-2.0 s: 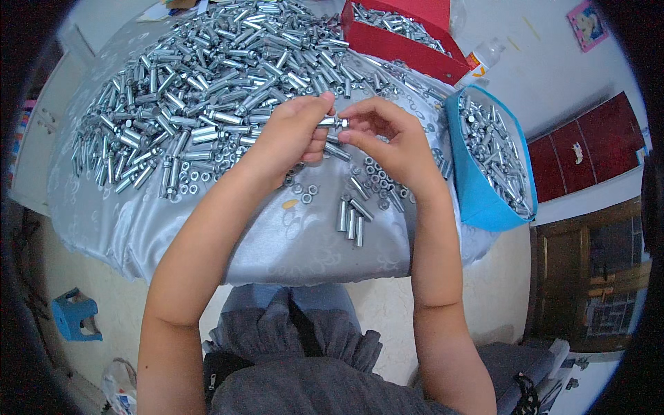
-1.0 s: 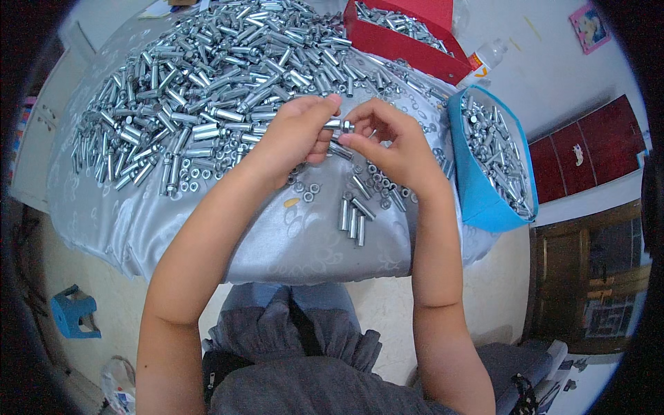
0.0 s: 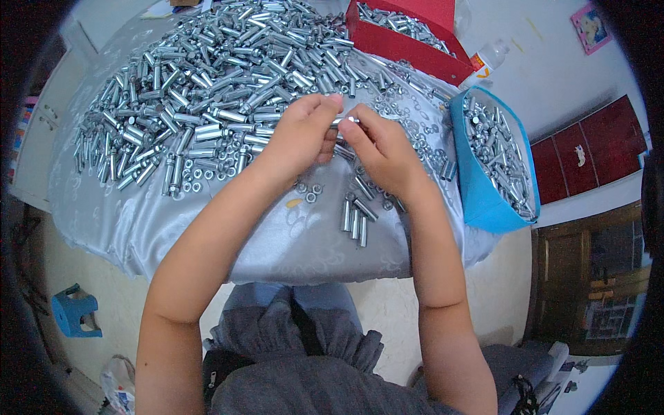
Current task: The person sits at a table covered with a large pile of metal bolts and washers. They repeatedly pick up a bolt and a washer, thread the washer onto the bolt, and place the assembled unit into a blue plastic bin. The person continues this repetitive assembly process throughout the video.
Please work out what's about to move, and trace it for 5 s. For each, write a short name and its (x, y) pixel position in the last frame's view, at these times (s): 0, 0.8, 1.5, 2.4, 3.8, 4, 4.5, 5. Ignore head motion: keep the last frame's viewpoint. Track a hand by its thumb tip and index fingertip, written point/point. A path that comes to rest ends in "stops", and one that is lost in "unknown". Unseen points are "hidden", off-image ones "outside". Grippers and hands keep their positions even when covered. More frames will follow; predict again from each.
sleeved steel expansion bolt: (338, 121) (353, 146) hidden hidden hidden hidden hidden hidden
left hand: (339, 96)/(343, 114) (366, 167)/(358, 160) (284, 72)/(252, 37) (321, 132)/(331, 114) (237, 87)/(233, 74) (227, 85)/(223, 70) (202, 79)/(217, 57) (209, 72)/(220, 61)
right hand: (345, 122)/(351, 134) (399, 83)/(388, 109) (412, 80)/(402, 102) (413, 86)/(406, 92) (370, 107)/(382, 103) (380, 102)/(391, 100) stops

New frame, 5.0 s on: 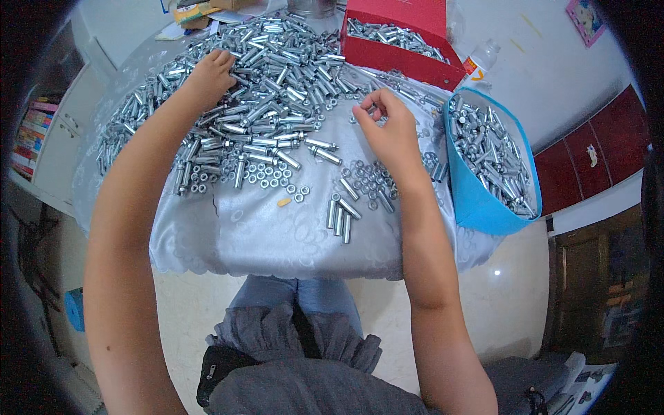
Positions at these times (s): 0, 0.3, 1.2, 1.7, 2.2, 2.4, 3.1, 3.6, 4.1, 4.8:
threaded steel bolt: hidden hidden (286, 80) (324, 112) (342, 122) (339, 123) (324, 118) (314, 114) (318, 116) (323, 118)
steel sleeve tube: hidden hidden (344, 106) (344, 123) (355, 127) (351, 128) hidden hidden (296, 121) hidden
flat steel washer: hidden hidden hidden hidden hidden hidden hidden hidden (359, 119) (333, 117)
left hand: (217, 90)/(227, 80) (217, 89)/(226, 86) (300, 91)/(290, 75) (319, 110)/(323, 87) (335, 127)/(337, 121) (332, 122)/(338, 125) (319, 98)/(323, 126) (316, 102)/(326, 119) (322, 108)/(328, 123) (324, 109)/(328, 122)
right hand: (360, 112)/(369, 109) (358, 112)/(369, 109) (350, 108)/(355, 101) (330, 136)/(336, 118) (338, 128)/(342, 116) (336, 129)/(341, 115) (368, 106)/(369, 96) (372, 121)/(371, 110) (364, 123)/(364, 113) (338, 123)/(339, 113)

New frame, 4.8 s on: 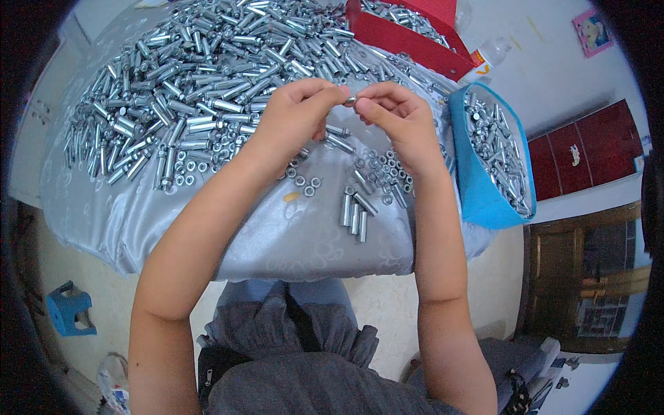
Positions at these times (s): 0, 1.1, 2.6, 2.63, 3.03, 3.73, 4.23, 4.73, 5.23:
threaded steel bolt: (342, 101) hidden (340, 112) (340, 112) (340, 114) (346, 117) (341, 115) (344, 117) (337, 111)
small steel spring washer: hidden hidden hidden hidden (388, 127) (355, 115) (351, 114) hidden hidden
steel hex nut: hidden hidden (377, 120) (377, 120) (377, 120) hidden hidden (374, 116) (355, 99)
left hand: (346, 90)/(347, 106) (348, 96)/(343, 117) (345, 100)/(342, 121) (345, 100)/(343, 121) (345, 103)/(345, 125) (350, 106)/(349, 128) (348, 99)/(341, 120) (351, 106)/(350, 128) (343, 99)/(343, 119)
right hand: (360, 108)/(359, 96) (349, 117)/(353, 106) (395, 136)/(396, 125) (394, 137)/(397, 125) (393, 131)/(397, 128) (361, 116)/(359, 118) (356, 121)/(357, 111) (380, 115)/(386, 109) (361, 106)/(359, 101)

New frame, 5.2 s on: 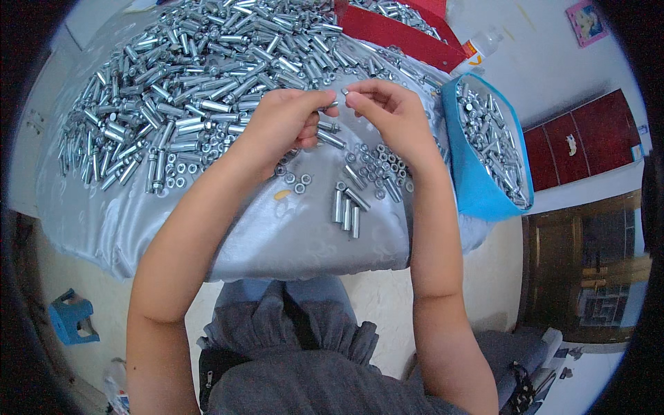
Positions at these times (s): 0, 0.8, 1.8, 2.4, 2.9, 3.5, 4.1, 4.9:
steel sleeve tube: hidden (311, 103) (316, 104) (318, 105) (320, 105) (323, 112) stops
flat steel washer: hidden (322, 103) (327, 105) (328, 106) (329, 106) (334, 115) stops
steel hex nut: (345, 93) (332, 104) (339, 106) (338, 107) (338, 106) (340, 117) stops
left hand: (332, 93)/(333, 114) (316, 79)/(316, 96) (320, 82)/(318, 97) (322, 84)/(322, 99) (324, 84)/(325, 97) (328, 90)/(329, 106) stops
right hand: (352, 99)/(349, 95) (336, 113)/(337, 112) (335, 115)/(334, 107) (344, 118)/(350, 105) (338, 122)/(341, 97) (340, 132)/(345, 103) (335, 127)/(342, 109) (333, 126)/(343, 117)

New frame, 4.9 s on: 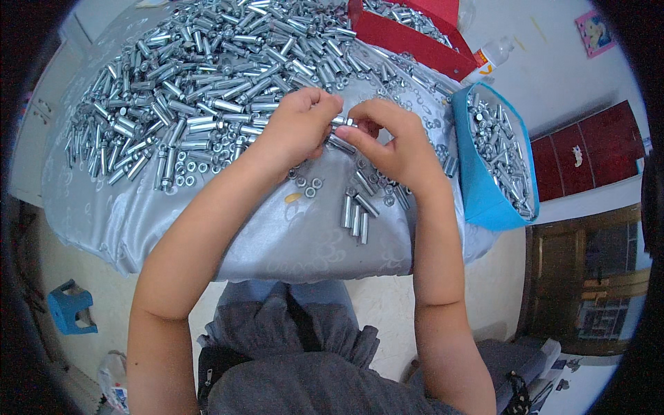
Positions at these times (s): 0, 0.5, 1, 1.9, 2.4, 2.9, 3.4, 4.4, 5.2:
threaded steel bolt: (339, 121) (341, 117) (345, 102) hidden hidden hidden hidden hidden hidden
steel sleeve tube: (335, 120) (336, 113) (337, 104) hidden hidden hidden hidden hidden hidden
flat steel washer: (344, 121) (352, 110) (360, 97) hidden hidden hidden hidden hidden hidden
steel hex nut: (351, 122) (357, 110) (364, 96) hidden hidden hidden hidden hidden hidden
steel sleeve tube: (402, 198) (402, 198) (402, 198) (402, 198) (402, 198) (406, 200) (388, 177) (383, 167) (377, 147)
left hand: (341, 99)/(341, 111) (343, 97)/(344, 105) (357, 101)/(352, 97) (243, 30)/(224, 36) (236, 41)/(236, 44) (221, 40)/(223, 42) (187, 66)/(186, 44) (197, 29)/(175, 23) (194, 53)/(198, 50)
right hand: (345, 131)/(355, 123) (343, 122)/(352, 122) (385, 79)/(366, 111) (408, 76)/(392, 89) (396, 110)/(406, 110) (390, 193)/(409, 183) (375, 160)/(387, 160) (369, 150)/(376, 150) (368, 131)/(375, 134)

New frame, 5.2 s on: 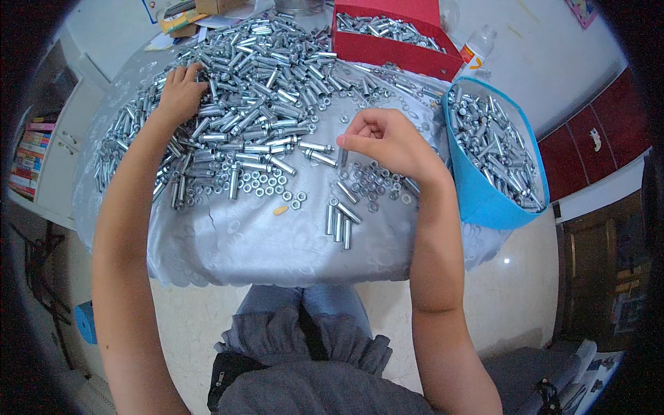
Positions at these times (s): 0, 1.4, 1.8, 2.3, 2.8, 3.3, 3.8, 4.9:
steel sleeve tube: (343, 157) (339, 151) (332, 142) (338, 110) (326, 107) (323, 105) (300, 124) (279, 123)
threaded steel bolt: hidden hidden (222, 45) (297, 102) (297, 103) (310, 97) (308, 122) (289, 119)
left hand: (198, 92)/(202, 90) (194, 101)/(207, 91) (230, 46)/(228, 47) (286, 93)/(285, 85) (283, 93)/(285, 86) (304, 102)/(301, 84) (323, 118)/(326, 122) (308, 111)/(311, 122)
right hand: (343, 143)/(353, 145) (340, 140)/(350, 137) (339, 129)/(344, 131) (353, 100)/(349, 103) (345, 104)/(342, 103) (335, 112)/(334, 105) (329, 119)/(323, 117) (379, 140)/(384, 133)

